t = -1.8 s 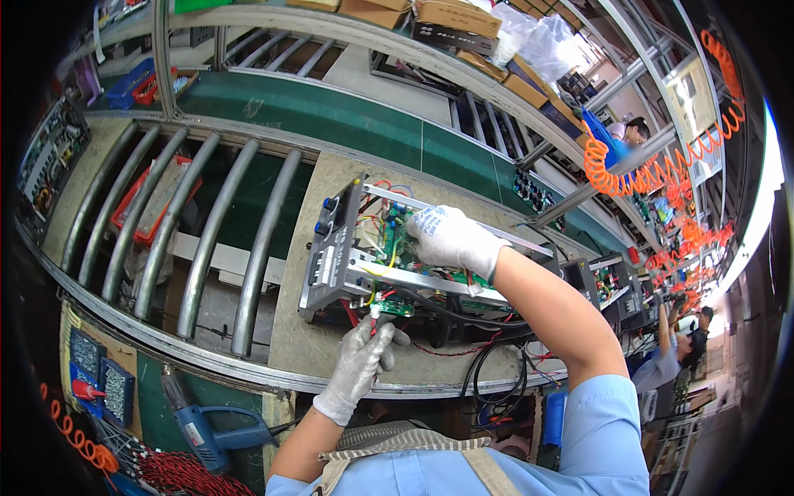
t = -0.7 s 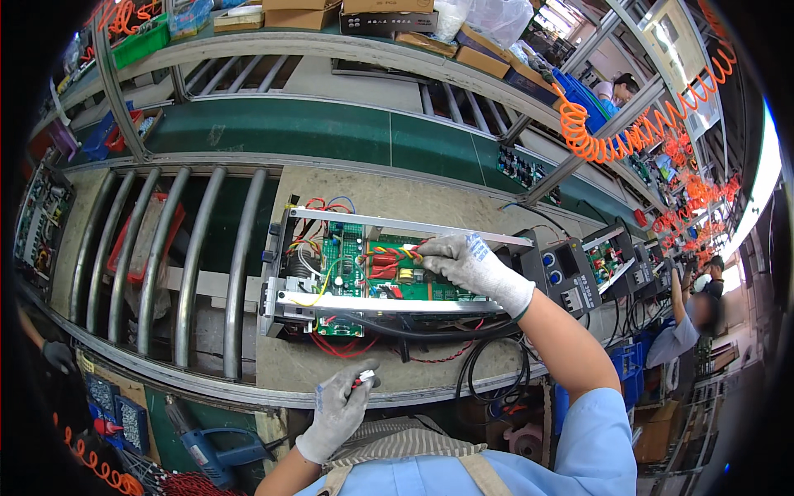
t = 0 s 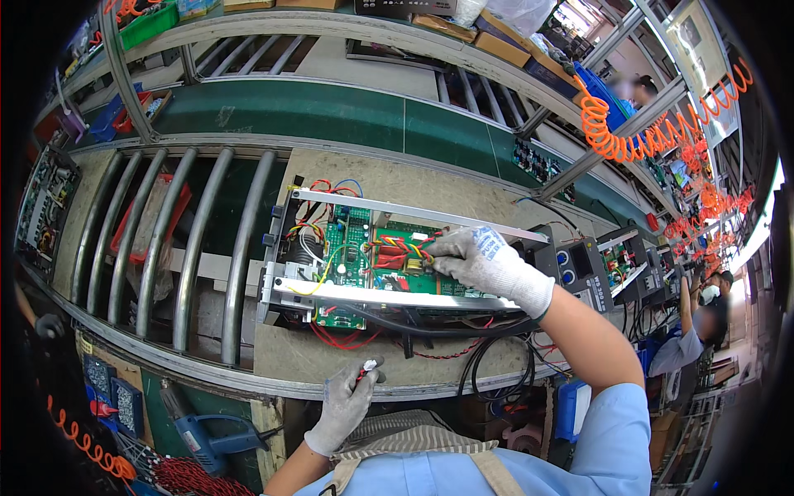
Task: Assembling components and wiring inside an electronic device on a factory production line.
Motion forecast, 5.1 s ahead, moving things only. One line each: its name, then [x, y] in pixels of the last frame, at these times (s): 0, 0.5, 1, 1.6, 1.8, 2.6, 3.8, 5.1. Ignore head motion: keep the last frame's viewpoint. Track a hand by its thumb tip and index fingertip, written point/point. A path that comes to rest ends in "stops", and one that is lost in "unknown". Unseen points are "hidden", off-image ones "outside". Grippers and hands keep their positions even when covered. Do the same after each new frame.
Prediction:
red and black twisted wire with white connectors: [362, 373] [327, 378] [332, 371] [346, 364] [356, 381] [402, 370] [407, 333] [361, 329]
left hand: [370, 373]/[376, 362] [337, 377]/[343, 367] [343, 372]/[348, 362] [353, 366]/[362, 362] [372, 386]/[375, 384] [347, 395]/[346, 378] [375, 349]/[368, 328] [354, 322]/[360, 313]
right hand: [436, 266]/[428, 251] [443, 265]/[437, 252] [440, 266]/[435, 257] [436, 256]/[434, 246] [421, 360]/[411, 338] [359, 384]/[356, 376] [400, 317]/[401, 314] [366, 335]/[361, 323]

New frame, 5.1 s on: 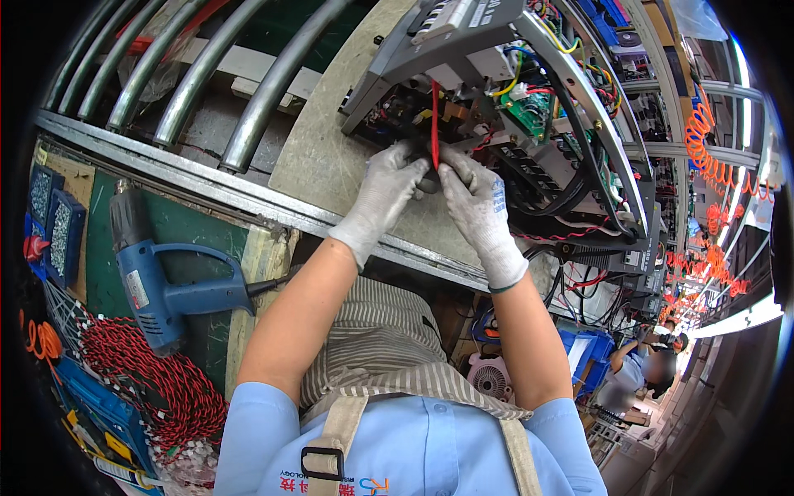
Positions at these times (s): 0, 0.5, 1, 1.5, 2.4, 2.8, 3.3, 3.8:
red and black twisted wire with white connectors: [434, 167] [429, 169] [440, 165] [457, 150] [444, 178] [461, 160] [449, 158] hidden
left hand: [430, 156]/[434, 149] [410, 189]/[406, 175] [417, 190]/[415, 170] [426, 203]/[425, 182] [420, 190]/[416, 177] [422, 194]/[422, 183] [419, 200]/[419, 188] [377, 162]/[338, 125]
right hand: [443, 176]/[439, 159] [417, 171]/[413, 170] [439, 175]/[436, 174] [450, 151]/[450, 143] [437, 190]/[430, 185] [452, 167]/[453, 154] [440, 162]/[440, 153] [427, 168]/[431, 156]

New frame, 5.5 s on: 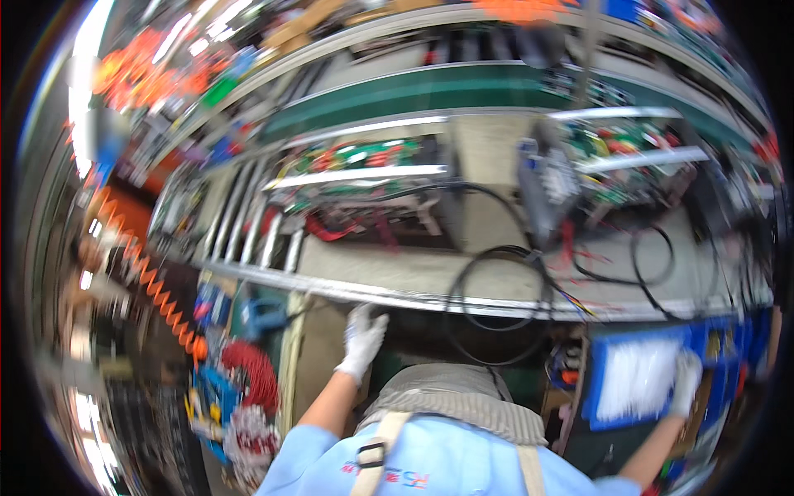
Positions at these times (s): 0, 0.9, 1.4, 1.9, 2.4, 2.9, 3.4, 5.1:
bunch of white zip ties: hidden [356, 278] [348, 261] [354, 264] [287, 222] [287, 168] [308, 144] [286, 170]
left hand: [381, 318]/[369, 305] [353, 297]/[385, 283] [351, 268]/[367, 277] [361, 267]/[376, 267] [296, 218]/[305, 218] [291, 168]/[295, 168] [307, 148]/[308, 153] [286, 177]/[291, 161]
right hand: [680, 354]/[685, 347] [351, 278]/[350, 266] [351, 257]/[355, 247] [376, 253]/[372, 238] [312, 168]/[318, 156] [341, 157]/[356, 158] [344, 189]/[365, 190] [301, 177]/[306, 173]

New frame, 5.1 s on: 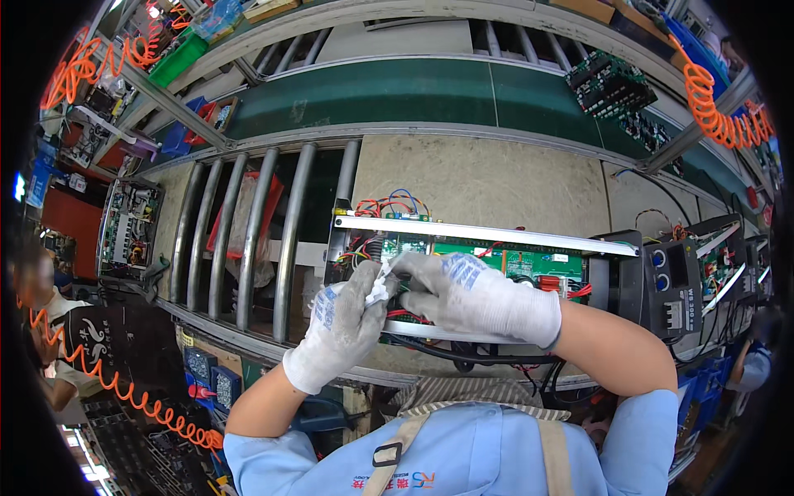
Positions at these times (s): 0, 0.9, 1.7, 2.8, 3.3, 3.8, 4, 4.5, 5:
thick black power cable: [484, 358] [484, 358] [478, 340] [507, 360] [507, 363] stops
bunch of white zip ties: [377, 290] [378, 351] [393, 367] [386, 352] [393, 352] stops
white zip tie: hidden [394, 399] [397, 381] [416, 380] [419, 377] [418, 379] [422, 381] stops
left hand: [378, 300]/[387, 274] [387, 335]/[407, 327] [414, 356]/[418, 345] [415, 340]/[419, 326] [426, 337]/[427, 334] stops
right hand: [409, 301]/[402, 280] [422, 320]/[428, 303] [439, 340]/[432, 303] [438, 316]/[425, 298] [440, 313]/[424, 298] [439, 313]/[426, 300] [441, 312]/[430, 297] stops

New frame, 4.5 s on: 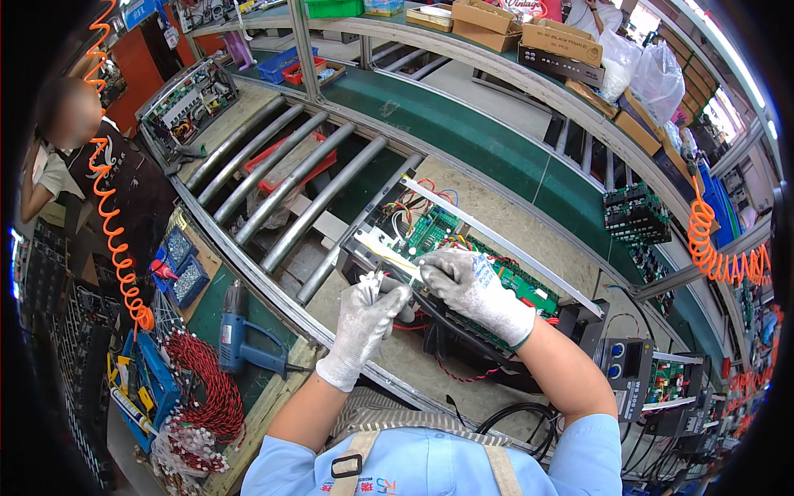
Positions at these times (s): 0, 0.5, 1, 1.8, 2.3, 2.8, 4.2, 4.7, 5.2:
thick black power cable: [469, 337] [470, 337] [474, 338] [475, 348] [485, 347] [495, 349] [495, 349] [484, 342] [481, 338]
bunch of white zip ties: [371, 290] [373, 290] [399, 269] [374, 297] [370, 290] [415, 400] [423, 338] [397, 338] [425, 348]
white zip tie: [413, 278] [414, 278] [417, 266] [398, 304] stops
white zip tie: hidden hidden hidden hidden hidden hidden [449, 331] [416, 333] [437, 327]
left hand: [407, 286]/[406, 293] [409, 284]/[410, 291] [414, 268]/[410, 261] [397, 305]/[400, 303] [391, 309]/[393, 309] [409, 398]/[419, 398] [436, 293]/[454, 292] [418, 311]/[430, 311] [409, 290]/[419, 297]
right hand: [427, 273]/[423, 265] [428, 274]/[424, 266] [426, 283]/[429, 272] [459, 345]/[470, 304] [477, 351]/[486, 328] [485, 412]/[485, 404] [535, 324]/[524, 318] [471, 309]/[472, 302] [462, 336]/[470, 295]

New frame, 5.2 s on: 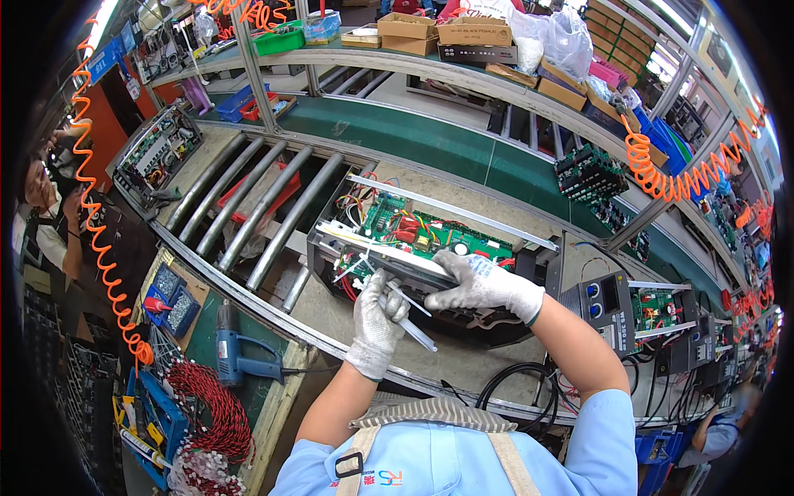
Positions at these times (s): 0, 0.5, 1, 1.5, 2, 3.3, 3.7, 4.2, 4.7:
bunch of white zip ties: [403, 322] [407, 325] [394, 317] [400, 319] [399, 305] [389, 289] [389, 282] [407, 273] [375, 304]
white zip tie: [409, 300] [410, 302] [409, 301] [417, 310] [410, 309] [413, 275] [424, 266] [421, 259] [416, 277]
left hand: [377, 271]/[387, 275] [375, 269]/[393, 278] [384, 267]/[396, 280] [391, 276]/[407, 285] [421, 291]/[425, 294] [420, 276]/[426, 274] [419, 276]/[420, 282] [423, 265]/[419, 270] [409, 293]/[411, 290]
right hand: [431, 299]/[433, 264] [426, 306]/[434, 255] [431, 289]/[437, 257] [436, 293]/[443, 268] [430, 287]/[422, 242] [435, 284]/[423, 250] [437, 285]/[425, 258] [436, 286]/[424, 254] [434, 285]/[420, 248]

